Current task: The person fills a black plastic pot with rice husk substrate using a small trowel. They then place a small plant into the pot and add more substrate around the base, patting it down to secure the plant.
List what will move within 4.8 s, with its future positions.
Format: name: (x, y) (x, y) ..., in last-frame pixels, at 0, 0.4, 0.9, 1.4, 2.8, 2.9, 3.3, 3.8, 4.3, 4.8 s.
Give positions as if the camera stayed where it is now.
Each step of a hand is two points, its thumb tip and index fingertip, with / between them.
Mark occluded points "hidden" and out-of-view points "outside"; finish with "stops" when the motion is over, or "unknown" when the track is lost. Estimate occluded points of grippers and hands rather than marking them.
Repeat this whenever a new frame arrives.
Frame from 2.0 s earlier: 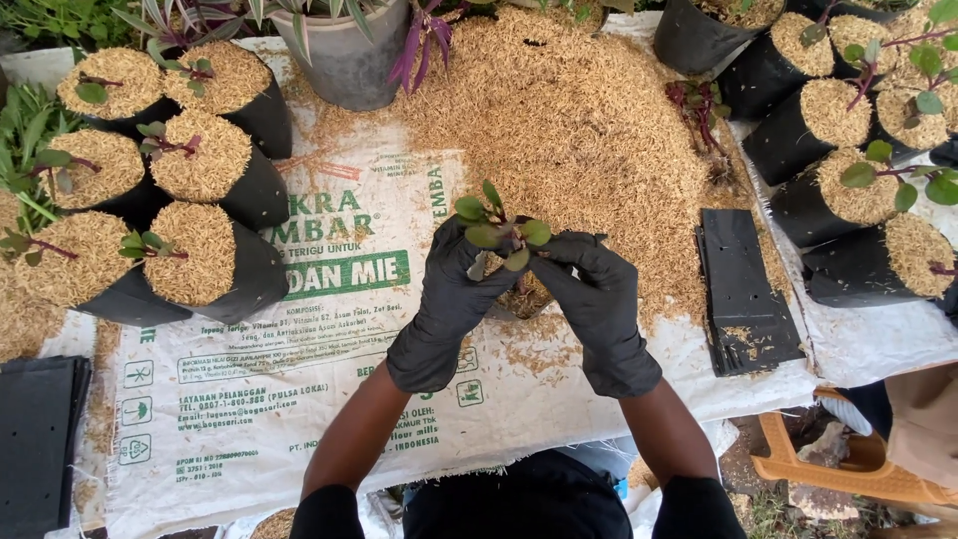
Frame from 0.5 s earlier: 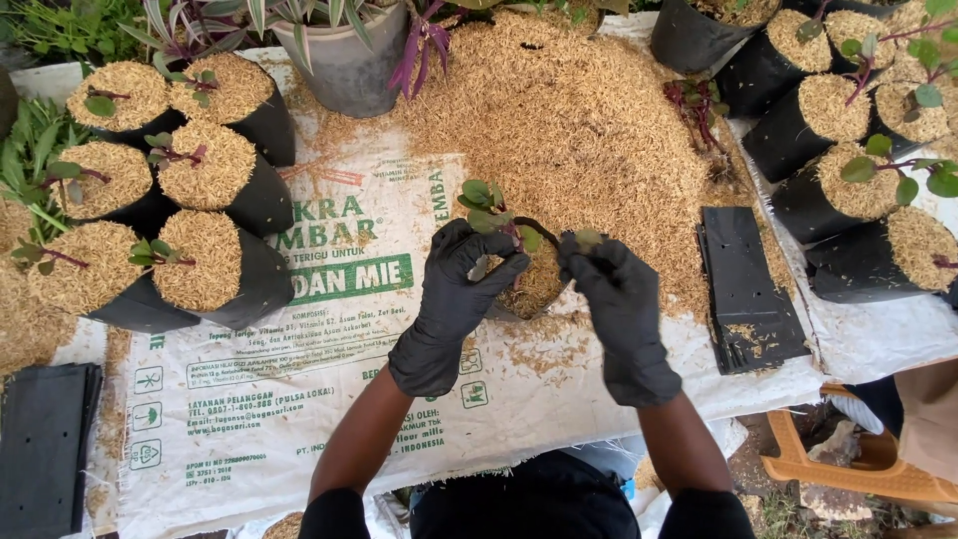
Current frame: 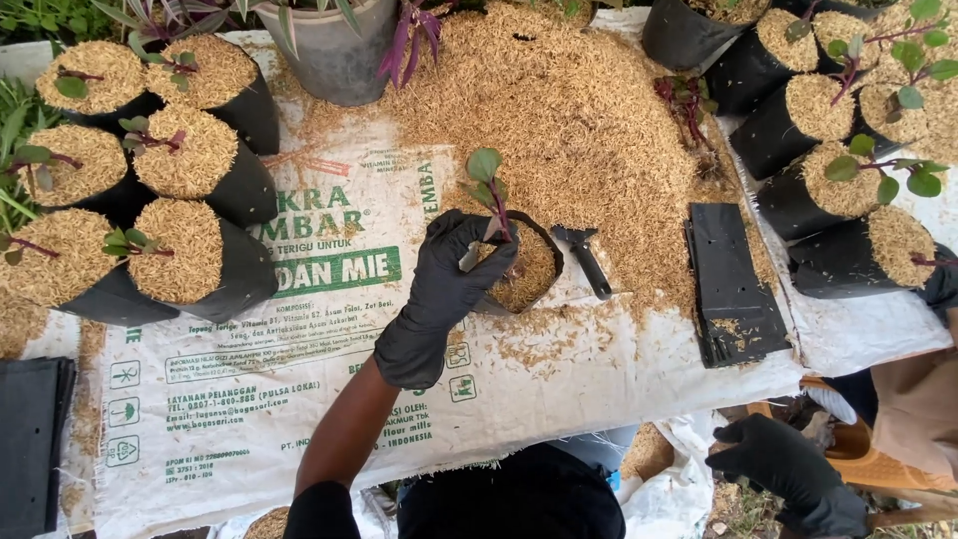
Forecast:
green-leaved seedling with purple stem: (491, 192) (512, 200) (490, 217) (493, 215) (490, 223) (490, 224) (471, 201) (473, 202) (469, 201) (476, 206)
left hand: (508, 247)/(503, 227) (520, 251)/(512, 220) (523, 243)/(510, 235) (513, 243)/(499, 230) (507, 257)/(494, 247) (510, 256)/(497, 247) (501, 225)/(484, 199) (492, 249)/(487, 205) (498, 273)/(484, 214) (507, 249)/(498, 212)
right hand: (708, 456)/(721, 438) (577, 313)/(574, 286) (526, 260)/(526, 247) (500, 266)/(509, 254) (510, 269)/(511, 259) (519, 261)/(518, 252) (519, 280)/(517, 273) (510, 277)/(523, 264) (490, 290)/(510, 247) (532, 280)/(537, 264)

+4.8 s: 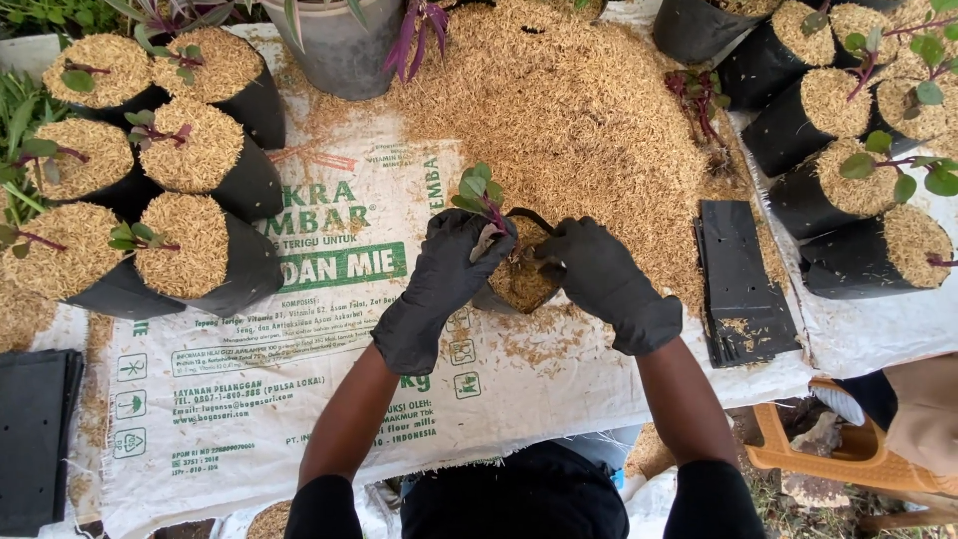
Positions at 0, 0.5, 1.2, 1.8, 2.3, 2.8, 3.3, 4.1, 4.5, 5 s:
green-leaved seedling with purple stem: (484, 201) (502, 212) (495, 218) (503, 231) (513, 217) (520, 220) (525, 220) (520, 222) stops
left hand: (514, 244)/(506, 207) (517, 261)/(510, 225) (516, 254)/(502, 240) (528, 251)/(511, 218) (522, 254)/(520, 231) (528, 255)/(526, 239) (524, 257)/(522, 246) (527, 253)/(524, 233) (527, 250)/(523, 231) (526, 246)/(514, 227)
right hand: (539, 276)/(544, 260) (522, 263)/(526, 247) (519, 268)/(521, 256) (547, 246)/(560, 235) (558, 248)/(564, 248) (594, 302)/(621, 294) (583, 232)/(593, 238) (606, 285)/(620, 266) (609, 295)/(619, 266) (603, 303)/(598, 274)

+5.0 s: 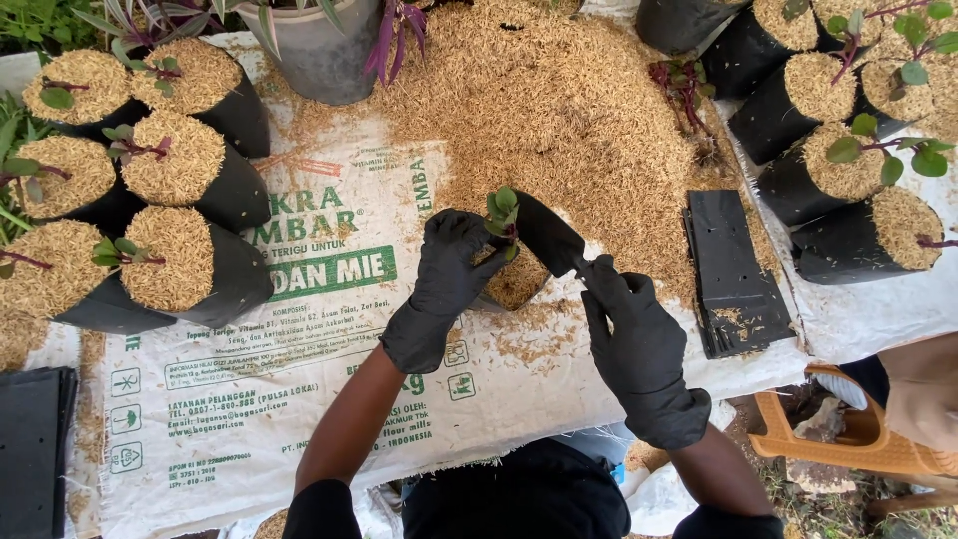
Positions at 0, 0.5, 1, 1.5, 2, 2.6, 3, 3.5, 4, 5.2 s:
small black trowel: (563, 249) (620, 273) (613, 233) (607, 237) (573, 243) (576, 229) (556, 238) (566, 261) (573, 249) (590, 216)
right hand: (593, 300)/(585, 271) (637, 303)/(645, 306) (618, 240)/(628, 248) (614, 253)/(626, 255) (606, 288)/(615, 258) (611, 291)/(627, 259) (593, 284)/(600, 252) (594, 317)/(598, 283) (601, 298)/(617, 264) (589, 230)/(597, 226)

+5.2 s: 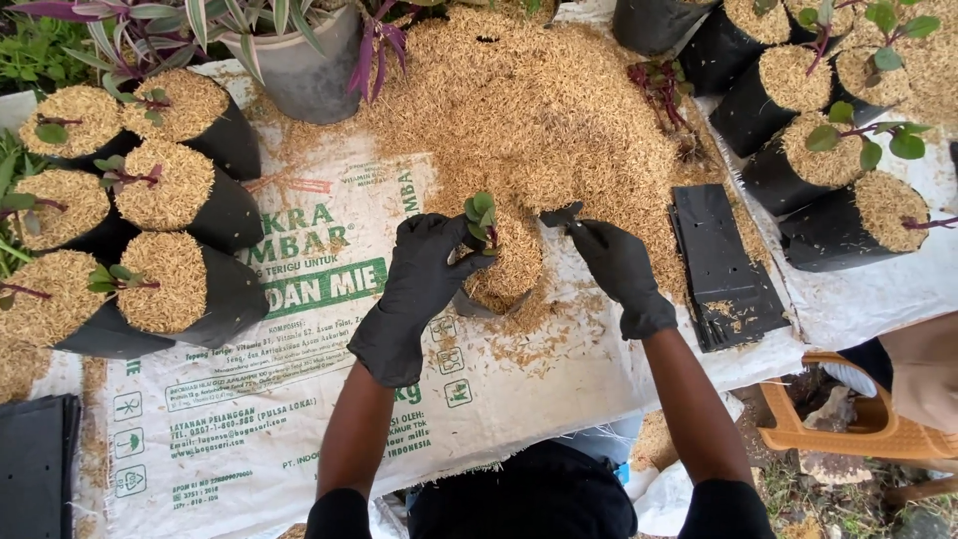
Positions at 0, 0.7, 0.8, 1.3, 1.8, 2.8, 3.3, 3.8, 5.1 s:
small black trowel: (563, 217) (569, 312) (552, 307) (553, 310) (561, 318) (622, 289) (589, 223) (570, 209) (532, 211)
right hand: (571, 231)/(580, 227) (620, 342)/(619, 307) (599, 331)/(594, 305) (601, 328)/(589, 299) (622, 346)/(603, 313) (674, 325)/(663, 308) (595, 241)/(608, 237) (608, 233)/(612, 214) (542, 224)/(552, 218)

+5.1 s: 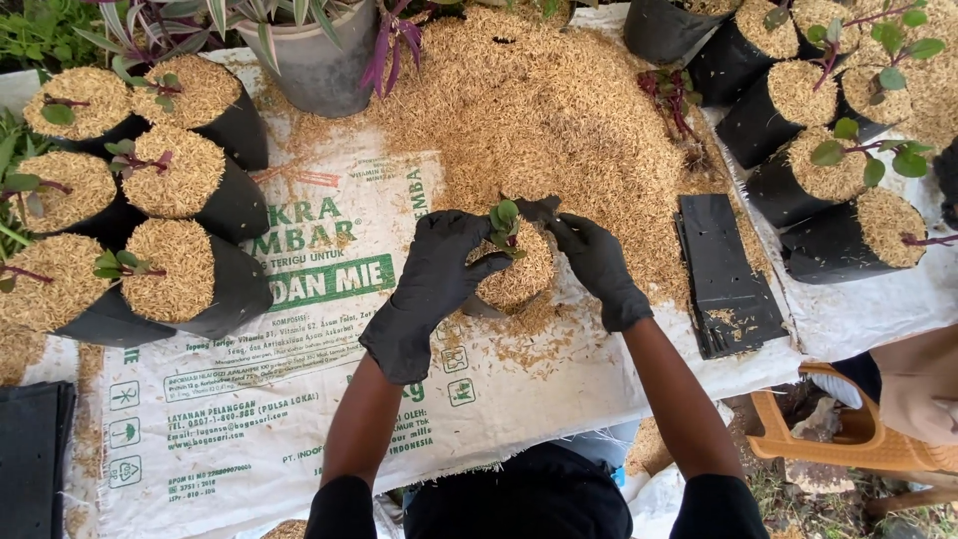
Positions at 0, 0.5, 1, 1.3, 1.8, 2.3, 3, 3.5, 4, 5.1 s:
small black trowel: (542, 213) (618, 281) (590, 304) (589, 299) (567, 314) (593, 304) (583, 250) (540, 224) (565, 244) (567, 326)
right hand: (552, 226)/(561, 220) (676, 315)/(672, 284) (657, 330)/(636, 297) (690, 352)/(643, 297) (632, 337)/(607, 302) (661, 335)/(638, 297) (637, 280)/(620, 244) (585, 249)/(577, 215) (599, 294)/(604, 262) (607, 385)/(609, 343)

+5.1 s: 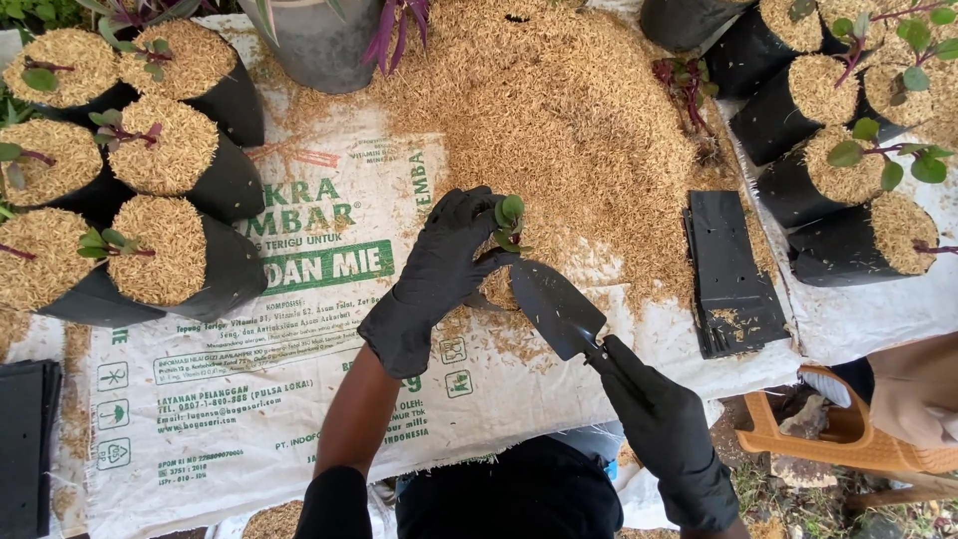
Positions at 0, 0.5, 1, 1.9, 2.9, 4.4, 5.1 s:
small black trowel: (570, 323) (548, 327) (518, 310) (587, 290) (519, 204) (587, 312) (528, 317)
left hand: (513, 252)/(510, 206) (518, 253)/(514, 212) (517, 256)/(516, 215) (523, 255)/(513, 197) (529, 222)/(477, 169) (515, 246)/(495, 216) (504, 240)/(496, 212)
right hand: (609, 386)/(612, 343) (590, 388)/(593, 345) (547, 361)/(548, 317) (619, 335)/(619, 305) (556, 209)/(538, 178) (637, 357)/(638, 320) (581, 364)/(576, 323)

